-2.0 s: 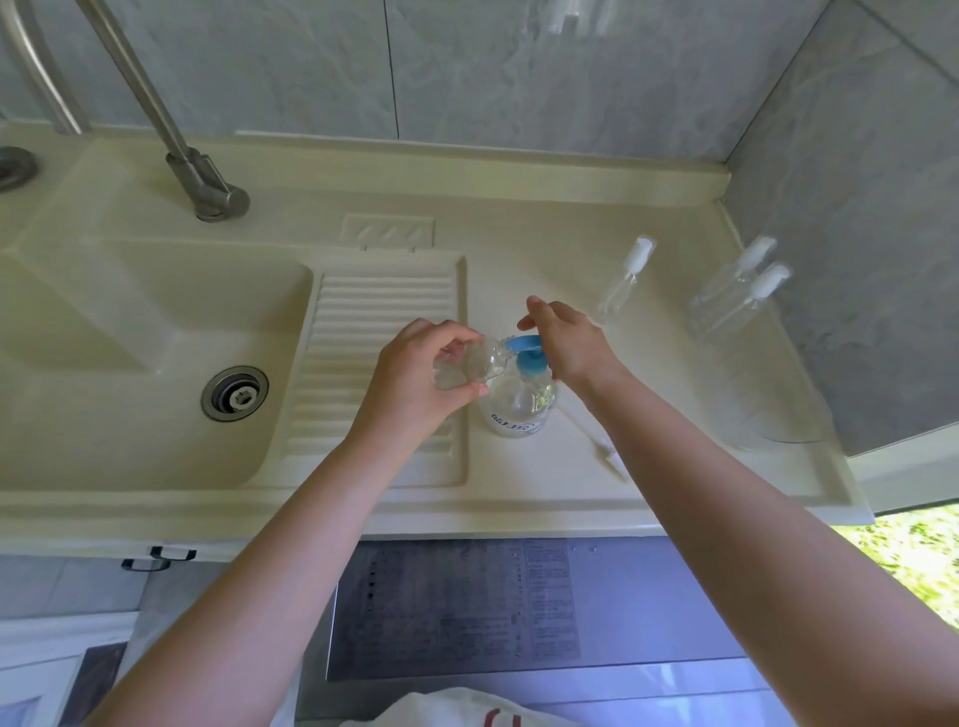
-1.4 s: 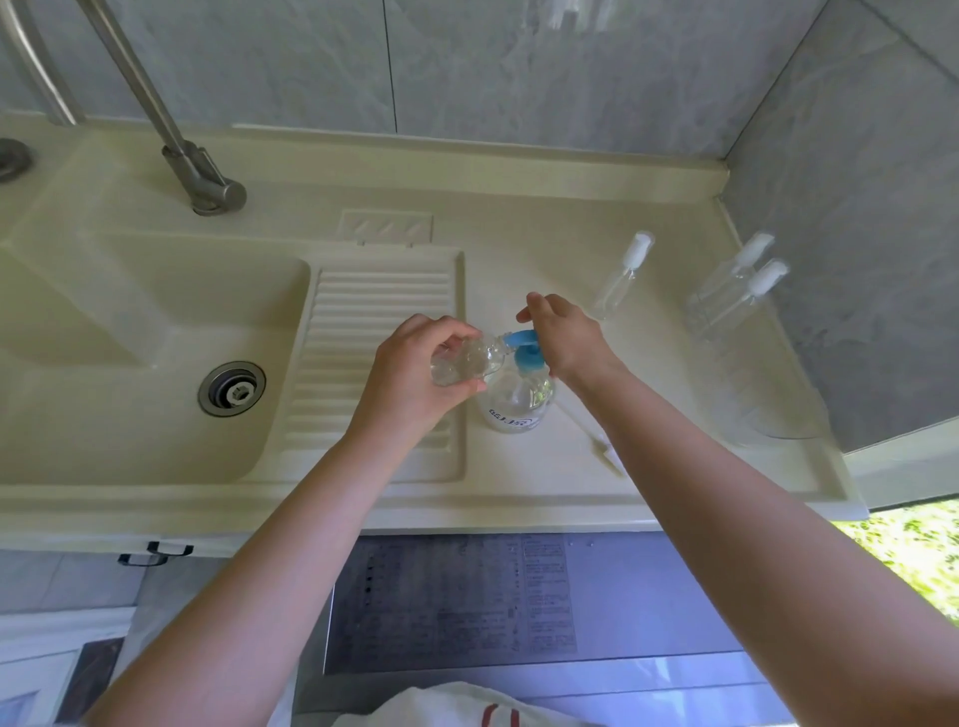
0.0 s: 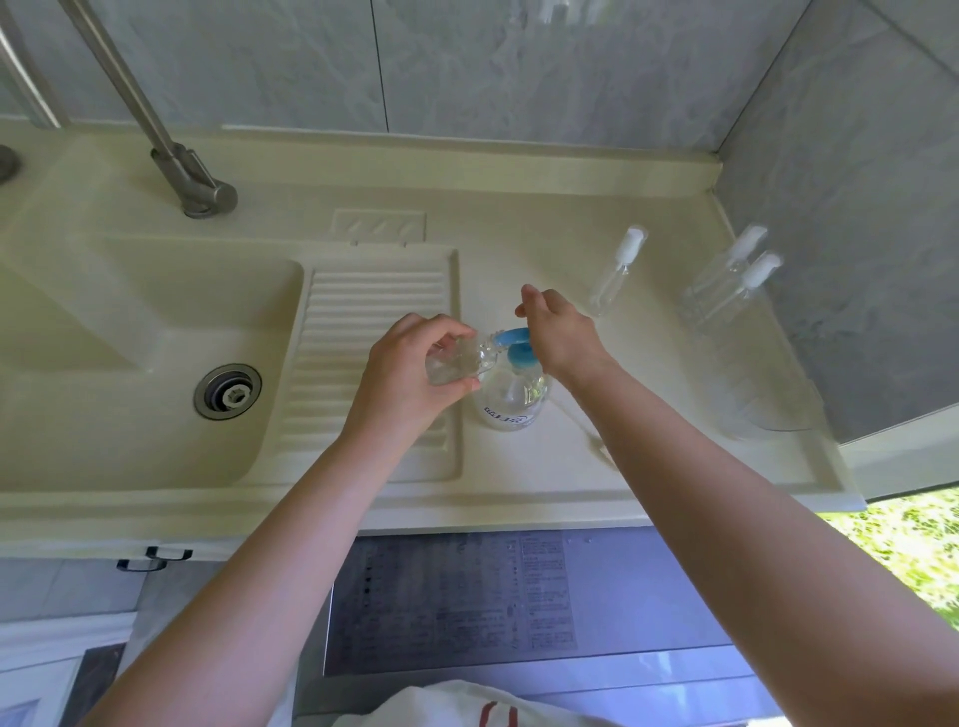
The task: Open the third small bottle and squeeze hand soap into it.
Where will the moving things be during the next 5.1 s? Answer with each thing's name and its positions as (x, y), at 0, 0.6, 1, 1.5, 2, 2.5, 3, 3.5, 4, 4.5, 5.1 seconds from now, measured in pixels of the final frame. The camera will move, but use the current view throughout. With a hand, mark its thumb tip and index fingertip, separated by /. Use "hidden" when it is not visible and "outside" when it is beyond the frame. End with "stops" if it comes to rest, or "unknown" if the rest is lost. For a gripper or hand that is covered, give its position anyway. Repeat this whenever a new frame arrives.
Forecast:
right hand: (529, 286)/(521, 311) (531, 293)/(515, 315) (543, 301)/(518, 325) (531, 285)/(510, 320) (521, 288)/(511, 328) (507, 281)/(512, 329) (518, 296)/(508, 327) (523, 292)/(513, 323) (529, 289)/(509, 318) (529, 295)/(512, 316) (533, 289)/(516, 310)

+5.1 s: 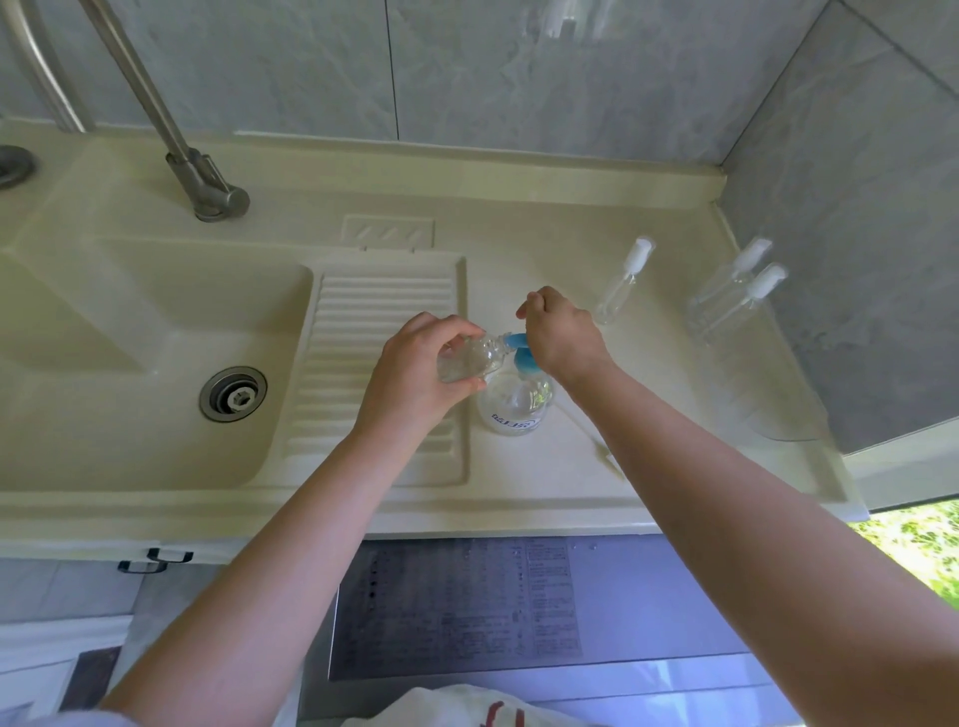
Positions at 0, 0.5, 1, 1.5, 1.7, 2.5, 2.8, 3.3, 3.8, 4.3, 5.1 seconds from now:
right hand: (542, 297)/(525, 317) (531, 299)/(522, 329) (534, 311)/(525, 327) (536, 303)/(521, 324) (532, 317)/(524, 327) (538, 299)/(521, 322) (528, 302)/(520, 332) (543, 303)/(525, 322) (538, 310)/(519, 325) (537, 319)/(525, 328) (534, 304)/(516, 326)

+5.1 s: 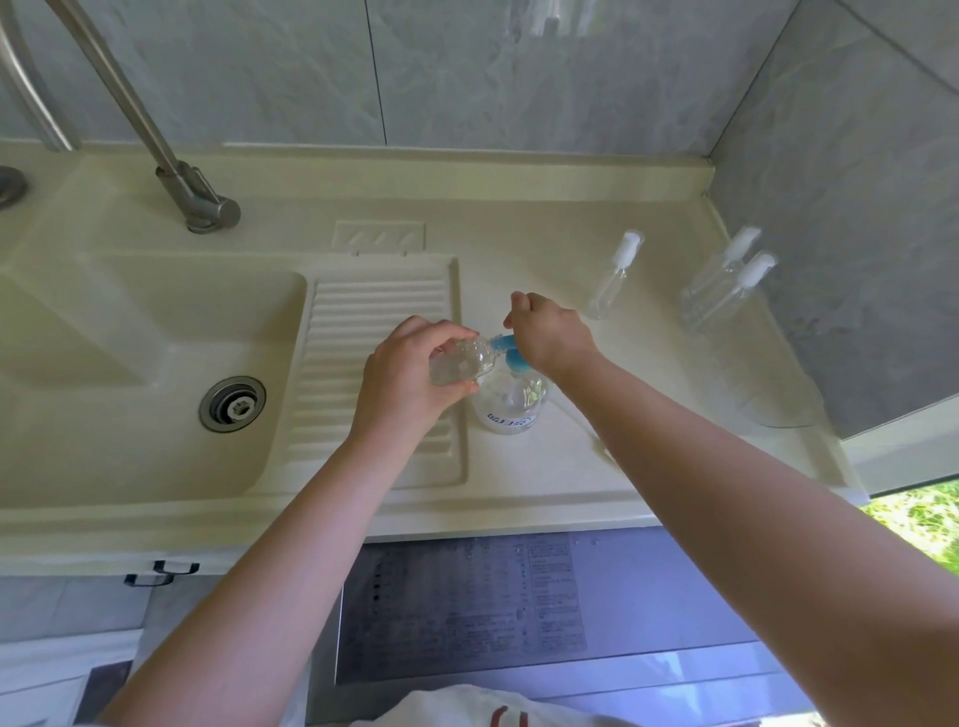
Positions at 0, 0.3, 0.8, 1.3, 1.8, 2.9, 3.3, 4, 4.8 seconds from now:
right hand: (525, 301)/(508, 324) (524, 317)/(512, 320) (525, 320)/(513, 328) (521, 295)/(507, 326) (520, 341)/(514, 338) (524, 331)/(490, 343) (523, 337)/(496, 339) (522, 330)/(502, 329) (518, 334)/(483, 336)

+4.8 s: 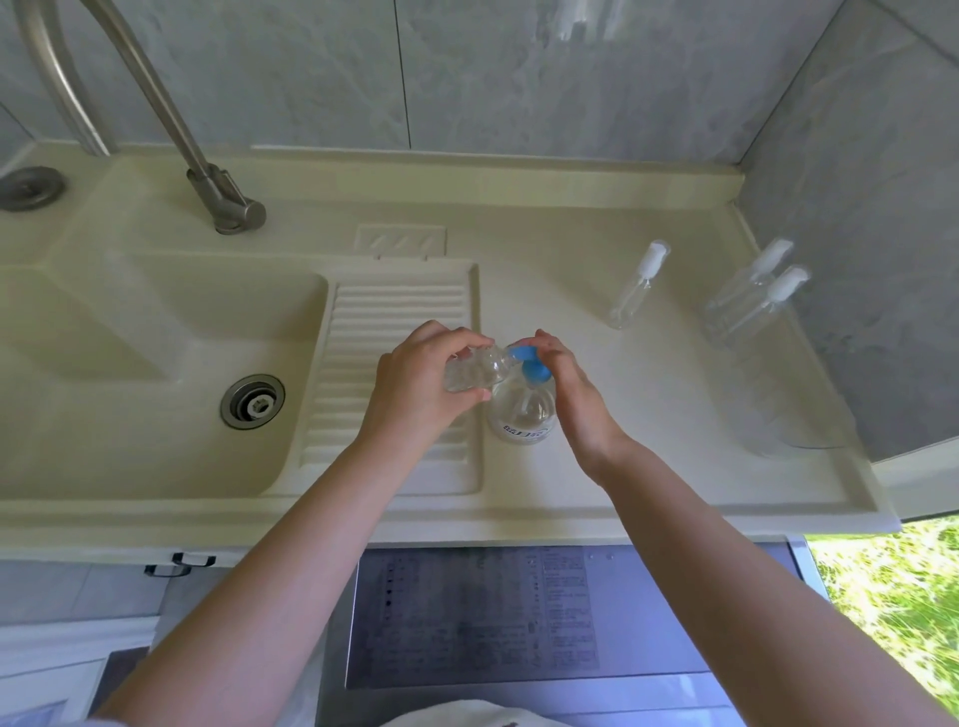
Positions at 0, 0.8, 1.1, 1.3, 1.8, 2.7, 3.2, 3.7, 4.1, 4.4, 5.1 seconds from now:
right hand: (540, 346)/(504, 346) (543, 343)/(523, 313) (545, 342)/(513, 315) (540, 342)/(528, 310) (543, 344)/(537, 311) (540, 343)/(527, 316) (540, 344)/(535, 312) (538, 346)/(538, 313) (540, 343)/(543, 304) (544, 341)/(546, 303) (542, 343)/(533, 304)

